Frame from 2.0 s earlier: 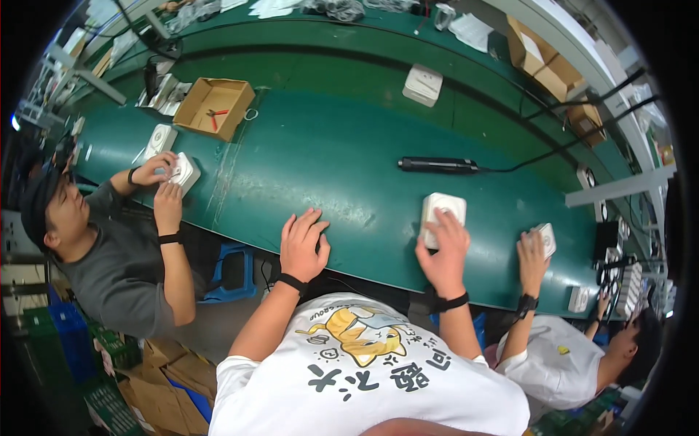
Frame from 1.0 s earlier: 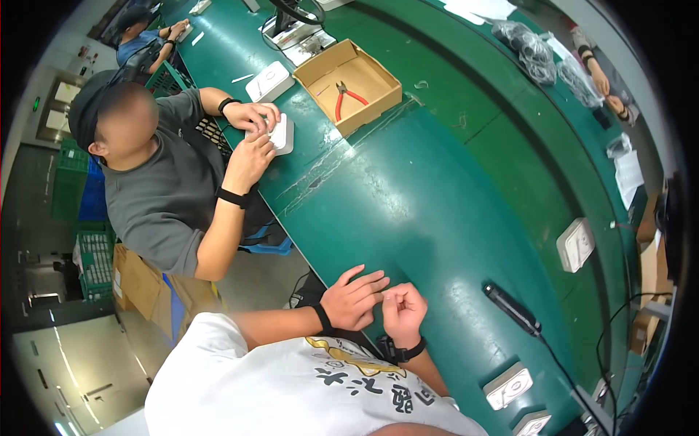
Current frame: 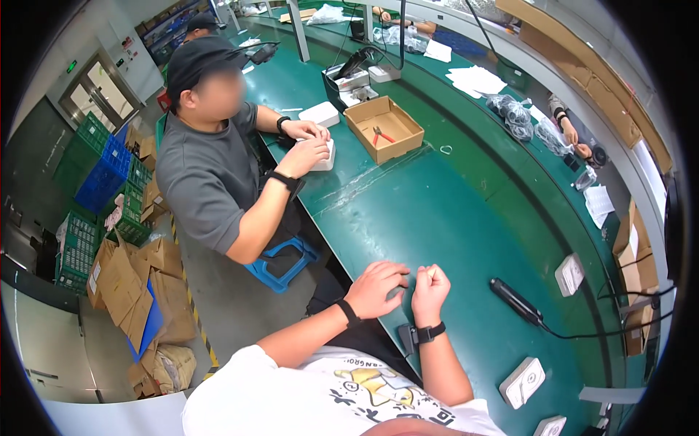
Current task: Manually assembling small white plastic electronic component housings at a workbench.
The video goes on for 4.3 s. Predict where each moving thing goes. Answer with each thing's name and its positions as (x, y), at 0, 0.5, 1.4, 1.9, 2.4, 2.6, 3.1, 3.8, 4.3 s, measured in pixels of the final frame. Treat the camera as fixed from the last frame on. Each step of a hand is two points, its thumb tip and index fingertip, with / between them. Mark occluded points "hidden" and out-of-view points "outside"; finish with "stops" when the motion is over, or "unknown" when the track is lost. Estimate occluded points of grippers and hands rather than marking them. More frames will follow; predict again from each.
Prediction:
white square plastic housing: (319, 154) (319, 154) (408, 207) (397, 252) (400, 277) (406, 277) (411, 278) stops
left hand: (399, 296)/(404, 284) (405, 294)/(408, 261) (403, 223)/(400, 202) (390, 257)/(391, 236) (396, 285)/(401, 263) (397, 289)/(402, 266) (400, 289)/(407, 266) stops
right hand: (419, 267)/(428, 287) (401, 271)/(411, 288) (405, 268)/(413, 283) (416, 266)/(429, 264) (410, 270)/(419, 263) (414, 273)/(420, 270) (426, 276)/(428, 271) stops

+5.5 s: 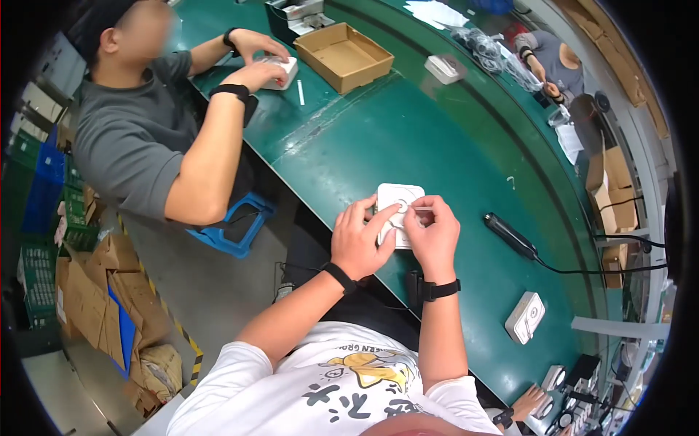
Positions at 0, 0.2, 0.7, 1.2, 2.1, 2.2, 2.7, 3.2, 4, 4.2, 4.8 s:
white square plastic housing: (401, 215) (406, 214) (405, 214) (403, 214) (403, 215) (402, 216) (402, 222) (399, 237) stops
left hand: (393, 232)/(400, 206) (396, 229)/(402, 204) (394, 229)/(401, 204) (392, 231)/(399, 205) (391, 233)/(397, 205) (390, 233)/(397, 205) (388, 244)/(395, 215) (388, 258)/(393, 230) (400, 219)/(403, 205) (402, 221)/(404, 213) (387, 224)/(387, 218)
right hand: (415, 210)/(420, 206) (415, 210)/(422, 206) (418, 211)/(423, 206) (414, 216)/(420, 210) (414, 214)/(420, 213) (413, 214)/(419, 212) (417, 222)/(420, 217) (414, 236)/(418, 232) (412, 227)/(416, 206) (413, 231)/(413, 211) (411, 237)/(404, 218)

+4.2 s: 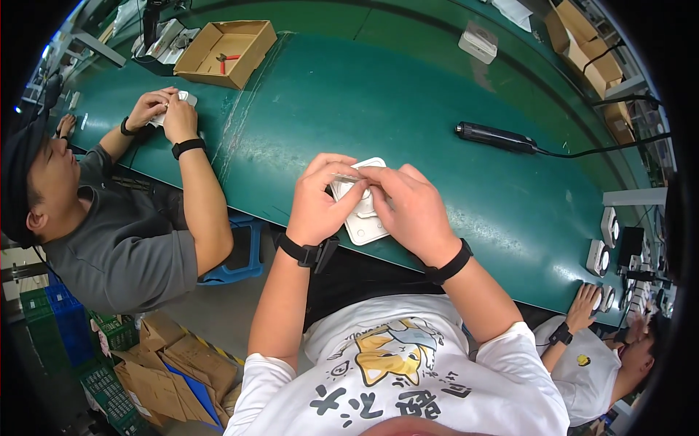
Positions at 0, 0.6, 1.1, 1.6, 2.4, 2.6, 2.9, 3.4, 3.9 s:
left hand: (362, 184)/(359, 174) (346, 196)/(343, 190) (365, 226)/(356, 208) (372, 238)/(357, 191) (376, 237)/(374, 196) (368, 236)/(366, 194) (361, 212)/(359, 193) (362, 204)/(360, 198) (351, 206)/(350, 205)
right hand: (377, 189)/(363, 170) (379, 196)/(359, 182) (376, 198)/(363, 191) (379, 204)/(379, 197) (386, 194)/(387, 183) (382, 190)/(388, 178) (376, 183)/(388, 175) (376, 185)/(387, 181) (366, 185)/(378, 180)

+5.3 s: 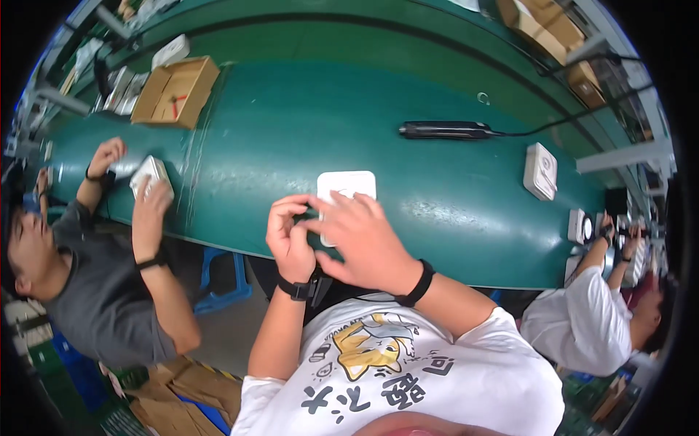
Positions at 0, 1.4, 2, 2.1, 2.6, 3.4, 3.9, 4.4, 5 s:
white square plastic housing: (346, 205) (504, 176) stops
white square plastic housing: (151, 179) (316, 175) (344, 219) stops
left hand: (306, 223)/(305, 211) (280, 203)/(241, 175) (314, 215)/(284, 185) (314, 215)/(277, 185) (313, 215)/(282, 184) (312, 216)/(289, 187) (319, 212)/(315, 196) (317, 228)/(309, 223) (323, 236)/(315, 233)
right hand: (333, 229)/(335, 212) (326, 195)/(331, 172) (346, 214)/(345, 205) (344, 214)/(343, 206) (345, 217)/(342, 211) (341, 215)/(334, 204) (338, 211)/(323, 197) (347, 224)/(325, 211) (347, 224)/(326, 211)

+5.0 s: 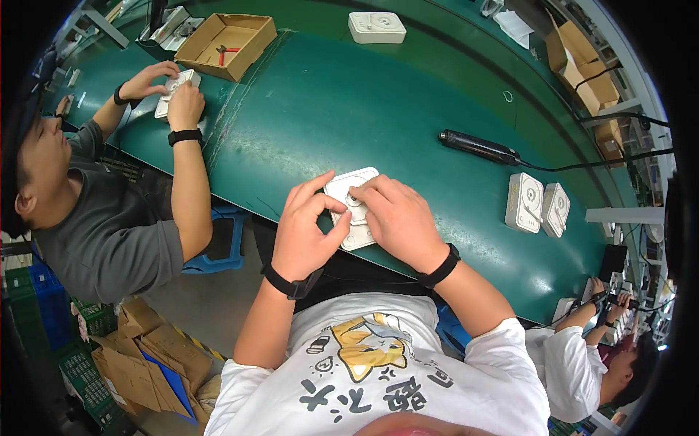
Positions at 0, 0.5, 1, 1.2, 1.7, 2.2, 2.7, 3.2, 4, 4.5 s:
white square plastic housing: (356, 208) (356, 207) (358, 208) (358, 209) (358, 208) (359, 207) (348, 205) (349, 198) (343, 207) (370, 188)
left hand: (345, 216)/(339, 212) (360, 241)/(347, 205) (362, 248)/(344, 192) (360, 247)/(344, 196) (355, 242)/(350, 209) (353, 241)/(356, 203) (339, 215)/(340, 198) (347, 205)/(346, 197) (351, 196)/(348, 157) (349, 182)/(344, 156)
right hand: (371, 210)/(355, 192) (366, 208)/(356, 196) (367, 213)/(372, 207) (370, 210)/(371, 201) (366, 204)/(369, 197) (362, 203)/(366, 195) (361, 195)/(371, 191) (362, 194)/(371, 190) (370, 192)/(380, 188) (371, 203)/(378, 193)

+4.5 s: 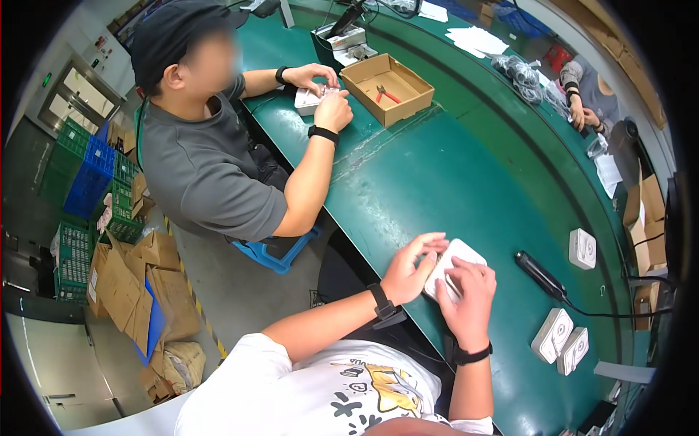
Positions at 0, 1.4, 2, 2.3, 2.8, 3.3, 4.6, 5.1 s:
white square plastic housing: (454, 272) (545, 318) (551, 329) stops
left hand: (436, 259)/(442, 237) (437, 277)/(442, 276) (437, 284)/(440, 284) (439, 283)/(438, 283) (440, 291)/(437, 289) (438, 290)/(433, 283) (443, 286)/(439, 279) (438, 280)/(441, 273)
right hand: (444, 284)/(453, 279) (541, 314)/(547, 309) (542, 318)/(549, 314) (448, 267)/(448, 266) (447, 257)/(446, 259) (430, 263)/(432, 266) (456, 252)/(447, 268) (458, 255)/(449, 265)

